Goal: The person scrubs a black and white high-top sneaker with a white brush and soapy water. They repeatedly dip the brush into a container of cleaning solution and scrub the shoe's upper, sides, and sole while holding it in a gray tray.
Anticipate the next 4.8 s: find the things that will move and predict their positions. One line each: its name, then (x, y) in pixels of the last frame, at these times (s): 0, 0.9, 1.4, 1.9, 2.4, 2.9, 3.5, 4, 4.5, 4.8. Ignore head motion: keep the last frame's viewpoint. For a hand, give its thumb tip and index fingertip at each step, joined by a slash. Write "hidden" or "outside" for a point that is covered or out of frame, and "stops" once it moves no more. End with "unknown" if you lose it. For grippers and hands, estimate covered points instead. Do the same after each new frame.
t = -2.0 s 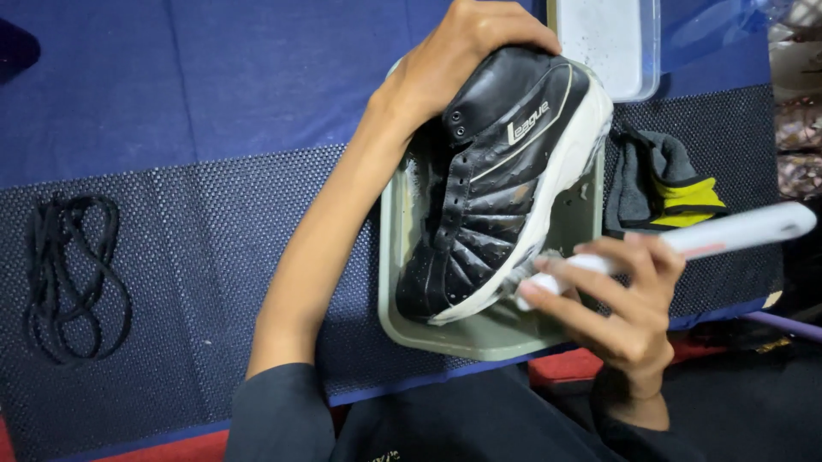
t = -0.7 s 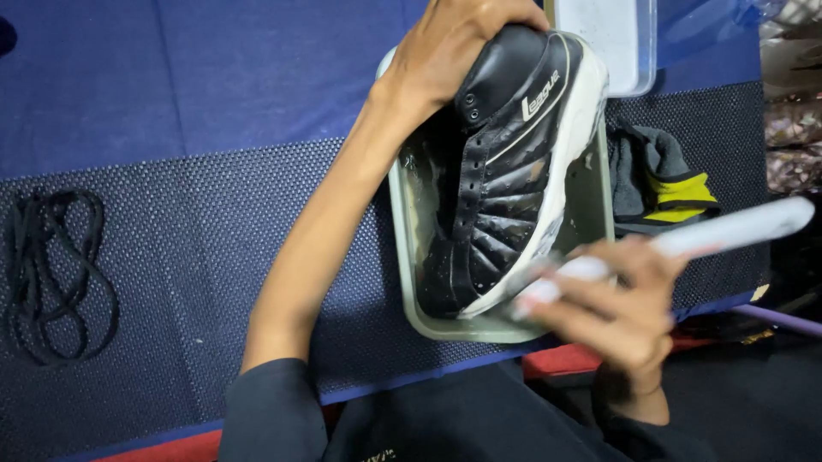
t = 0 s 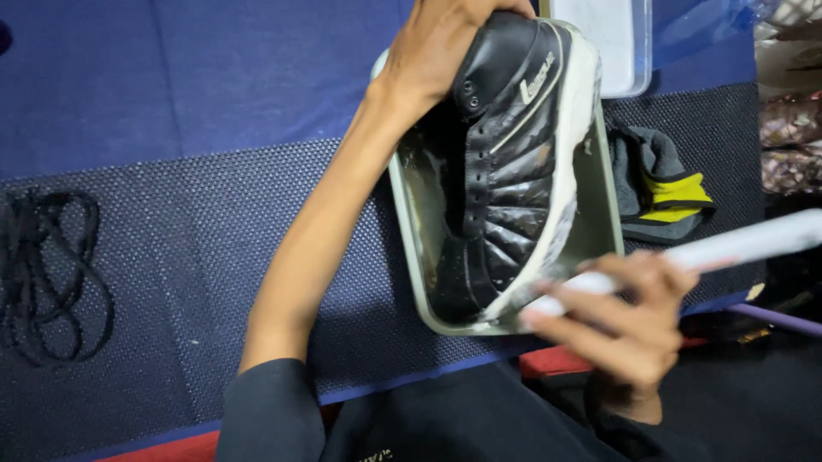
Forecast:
black and white high-top sneaker: (521, 164) hidden hidden hidden (508, 166) (503, 174) stops
white scrub brush with orange stripe: (676, 264) (670, 262) (657, 264) (646, 254) (624, 251) (627, 237) (652, 192) (670, 164) (684, 161) (771, 87)
gray-green plastic tray: (501, 181) (503, 181) (503, 181) (503, 181) (498, 191) (493, 203) stops
right hand: (554, 314)/(527, 311) (530, 322)/(505, 314) (531, 309)/(509, 306) (530, 287)/(525, 304) (522, 301)/(520, 307) (533, 277)/(520, 290) (550, 255)/(543, 269) (577, 234)/(561, 231) (608, 199)/(586, 194) (674, 68)/(689, 56)

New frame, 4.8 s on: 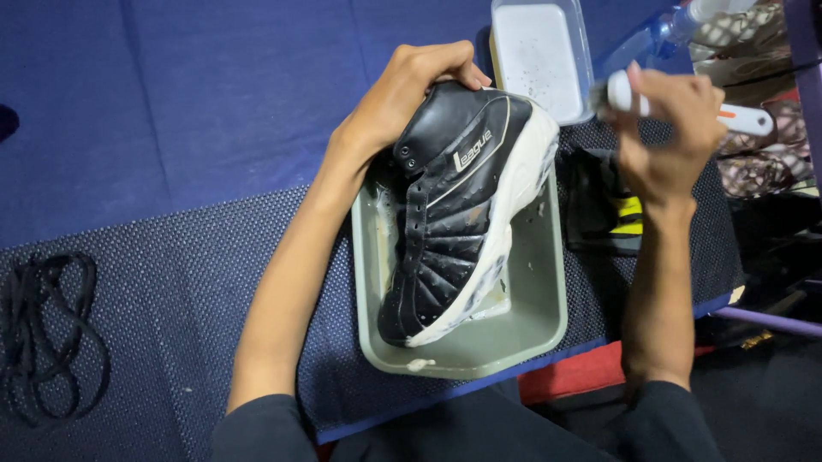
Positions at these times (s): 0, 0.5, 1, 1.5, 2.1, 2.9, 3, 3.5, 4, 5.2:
white scrub brush with orange stripe: (687, 109) (619, 112) (601, 103) (597, 102) (580, 104) (593, 96) (605, 85) (596, 91) (590, 87) (608, 99)
left hand: (458, 79)/(464, 100) (456, 77)/(462, 97) (457, 79)/(462, 97) (455, 83)/(463, 100) (458, 82)/(463, 100) (460, 94)/(472, 94) (458, 91)/(471, 94) (458, 95)/(474, 94) (456, 91)/(479, 90) (460, 87)/(492, 92)
right hand: (605, 99)/(614, 89) (558, 100)/(553, 80) (536, 85)/(531, 79) (535, 79)/(529, 79) (537, 80)/(528, 68) (539, 86)/(537, 70) (557, 80)/(557, 57) (566, 69)/(570, 39) (576, 66)/(569, 23) (609, 69)/(607, 60)

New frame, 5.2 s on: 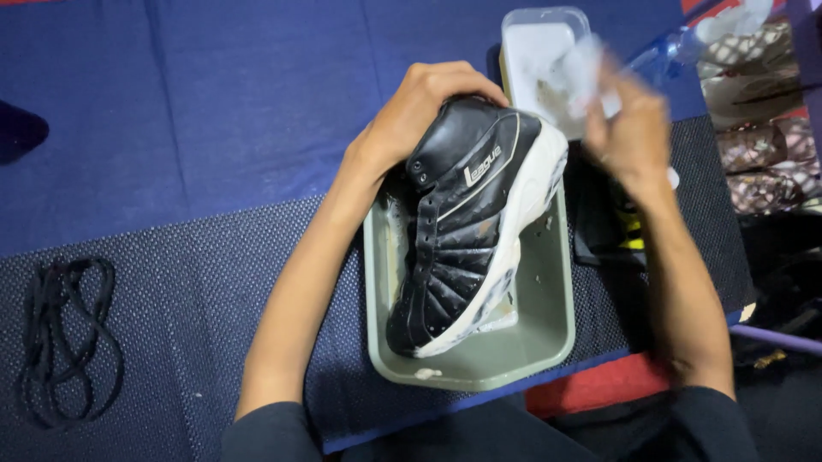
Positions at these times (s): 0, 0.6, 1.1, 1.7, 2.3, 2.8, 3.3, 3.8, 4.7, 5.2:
black and white high-top sneaker: (473, 225) (474, 222) (475, 225) (552, 249) (569, 255) (560, 250) (557, 248) (550, 245) stops
white scrub brush with orange stripe: (619, 115) (665, 69) (639, 106) (735, 164) (733, 165) (749, 169) (773, 178) (802, 191) (777, 197) (762, 207)
left hand: (473, 103)/(505, 109) (477, 106)/(510, 108) (494, 115)/(513, 107) (621, 163)/(625, 173) (626, 171)/(627, 179) (618, 177)/(625, 177) (610, 176)/(619, 174) (605, 168)/(613, 168) (604, 171)/(613, 165) (601, 165)/(615, 162)
right hand: (620, 86)/(618, 78) (655, 68)/(699, 26) (629, 117)/(618, 78) (716, 197)/(734, 179) (705, 209)/(677, 192) (713, 255)/(663, 224) (723, 248)/(690, 243) (668, 226)/(665, 270) (654, 276)/(665, 263) (680, 272)/(649, 260)

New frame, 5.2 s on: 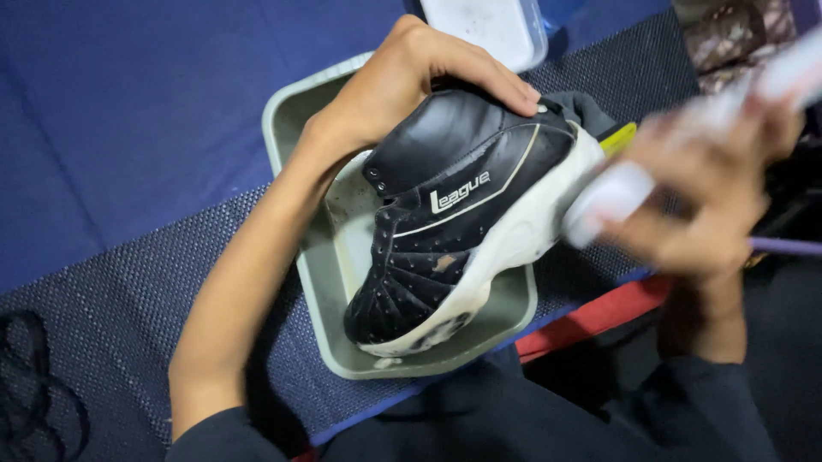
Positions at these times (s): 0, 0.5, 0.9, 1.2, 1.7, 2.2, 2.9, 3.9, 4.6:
black and white high-top sneaker: (465, 218) (449, 211) (446, 218) (428, 219) (415, 211) (413, 204) (406, 202) (407, 204) (449, 230)
white scrub brush with orange stripe: (706, 126) (679, 97) outside (653, 74) (605, 63) (568, 59) (605, 111) (623, 12) (676, 82)
gray-green plastic tray: (401, 218) (401, 218) (401, 218) (401, 218) (401, 218) (401, 218) (401, 218) (401, 218) (419, 253)
left hand: (511, 109)/(526, 102) (472, 99)/(498, 92) (471, 104)/(496, 84) (442, 94)/(468, 89) (419, 80)/(446, 75) (402, 76)/(434, 69) (386, 67)/(415, 64) (408, 76)/(424, 65) (485, 132)/(502, 129)
right hand: (620, 220)/(588, 210) (591, 195)/(588, 148) (599, 121)/(589, 106) (543, 159)/(554, 133) (507, 138)/(520, 149) (483, 165)/(477, 179) (488, 192)/(484, 208) (541, 114)/(535, 103) (616, 168)/(608, 162)

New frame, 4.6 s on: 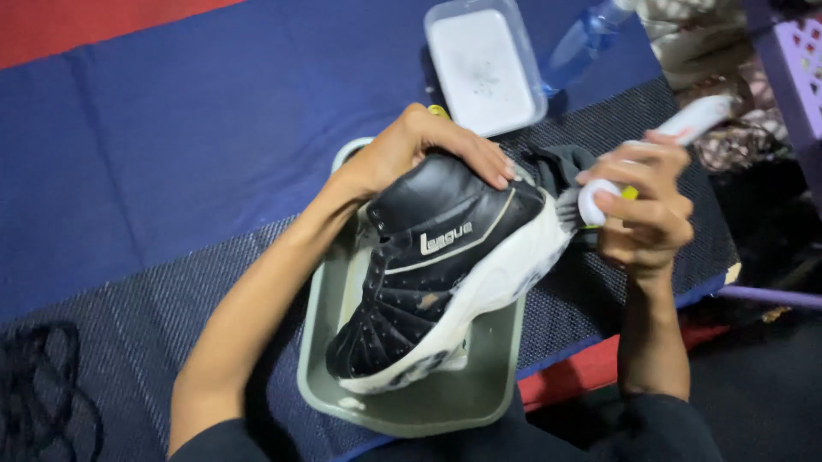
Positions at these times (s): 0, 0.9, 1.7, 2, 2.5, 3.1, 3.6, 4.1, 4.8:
black and white high-top sneaker: (446, 269) (464, 269) (481, 280) (479, 282) (455, 276) (435, 270) (432, 268) (430, 255) (431, 255)
white scrub brush with orange stripe: (651, 154) (613, 212) (618, 222) (626, 222) (643, 200) (631, 172) (624, 173) (607, 164) (574, 209)
gray-green plastic tray: (419, 289) (449, 293) (449, 293) (449, 293) (441, 302) (430, 301) (415, 295) stops
left hand: (478, 188)/(495, 186) (506, 195)/(527, 187) (521, 204)/(543, 208) (519, 201)/(546, 211) (512, 186)/(530, 184) (470, 156)/(504, 165) (459, 156)/(491, 162) (437, 138)/(472, 144) (439, 136)/(472, 141)
right hand: (602, 224)/(596, 219) (584, 228)/(609, 215) (587, 244)/(603, 226) (594, 250)/(612, 227) (600, 275)/(567, 251) (557, 245)/(532, 246) (532, 247)/(515, 254) (508, 244)/(496, 245) (479, 285)/(466, 288)

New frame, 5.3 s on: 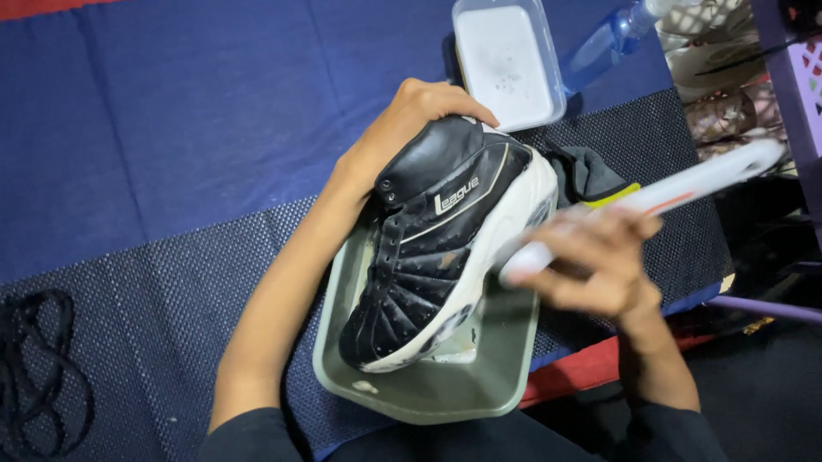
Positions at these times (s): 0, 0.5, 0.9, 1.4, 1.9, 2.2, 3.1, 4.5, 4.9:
white scrub brush with orange stripe: (636, 208) (646, 226) (638, 229) (629, 178) (625, 157) (595, 137) (635, 140) (570, 241) (539, 312)
right hand: (522, 263)/(513, 275) (517, 277)/(514, 284) (525, 265)/(530, 251) (578, 228)/(560, 234) (564, 193)/(557, 184) (562, 159)/(561, 147) (542, 215)/(520, 205) (469, 322)/(459, 330) (440, 355)/(422, 364)

